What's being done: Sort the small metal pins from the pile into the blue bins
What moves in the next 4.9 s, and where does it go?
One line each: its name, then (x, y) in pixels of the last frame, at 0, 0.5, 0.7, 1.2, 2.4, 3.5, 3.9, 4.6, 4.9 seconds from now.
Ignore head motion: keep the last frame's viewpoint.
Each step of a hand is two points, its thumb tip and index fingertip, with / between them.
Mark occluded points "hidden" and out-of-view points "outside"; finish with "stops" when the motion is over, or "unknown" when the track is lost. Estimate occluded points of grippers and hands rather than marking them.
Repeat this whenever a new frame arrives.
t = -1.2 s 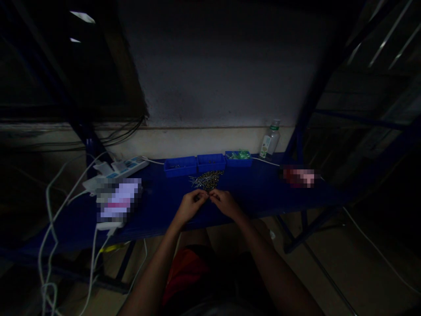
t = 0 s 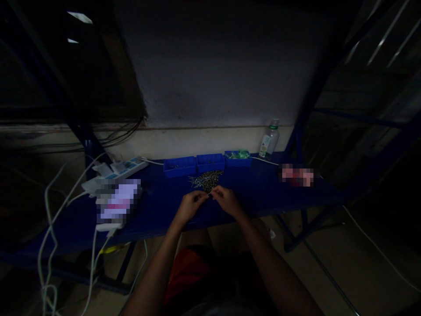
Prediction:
right hand: (212, 193)/(211, 195) (209, 200)/(210, 204) (209, 198)/(209, 201) (212, 194)/(210, 195) (211, 195)/(209, 196) (211, 195)/(209, 195) (212, 194)/(209, 193) (209, 201)/(209, 202) (212, 194)/(210, 195)

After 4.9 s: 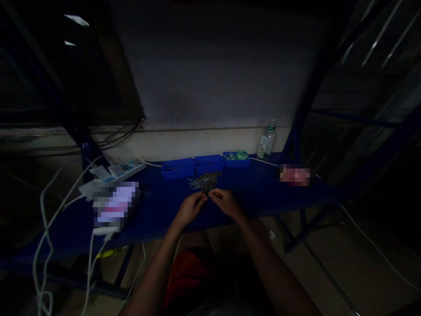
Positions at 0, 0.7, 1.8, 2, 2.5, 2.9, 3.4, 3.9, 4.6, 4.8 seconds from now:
small metal pin: hidden (207, 199) (208, 196) (207, 196) (207, 196) (194, 177) hidden hidden hidden hidden
left hand: (206, 199)/(208, 201) (206, 199)/(208, 200) (207, 199)/(209, 201) (205, 197)/(207, 199) (205, 198)/(207, 199) (193, 180)/(193, 180) (192, 188)/(191, 187) (190, 186)/(190, 189) (205, 198)/(206, 199) (205, 197)/(207, 197)

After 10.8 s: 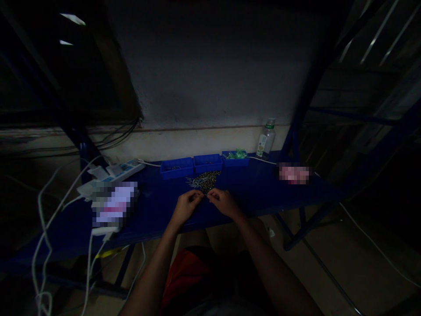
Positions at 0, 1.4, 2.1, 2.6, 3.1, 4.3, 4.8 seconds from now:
small metal pin: hidden (205, 198) (208, 199) (206, 198) (205, 199) (189, 179) hidden
left hand: (203, 196)/(204, 197) (205, 198)/(205, 197) (208, 201)/(210, 201) (205, 198)/(207, 197) (206, 199)/(207, 197) (191, 182)/(190, 183) (185, 175)/(183, 173)

